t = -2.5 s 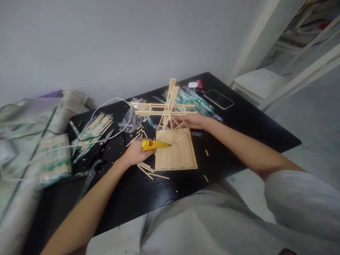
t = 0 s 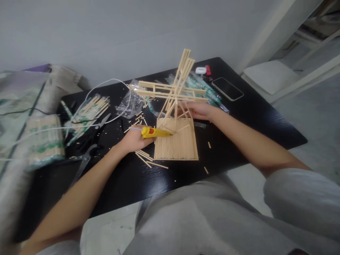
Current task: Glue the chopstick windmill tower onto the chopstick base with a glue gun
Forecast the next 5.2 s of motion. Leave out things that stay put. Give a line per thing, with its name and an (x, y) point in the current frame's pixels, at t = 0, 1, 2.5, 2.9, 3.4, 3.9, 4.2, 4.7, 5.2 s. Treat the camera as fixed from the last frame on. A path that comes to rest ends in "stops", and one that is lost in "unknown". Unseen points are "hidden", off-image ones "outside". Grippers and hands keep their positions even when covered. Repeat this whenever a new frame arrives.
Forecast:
chopstick windmill tower: (175, 96) (177, 96) (174, 100) (172, 101) stops

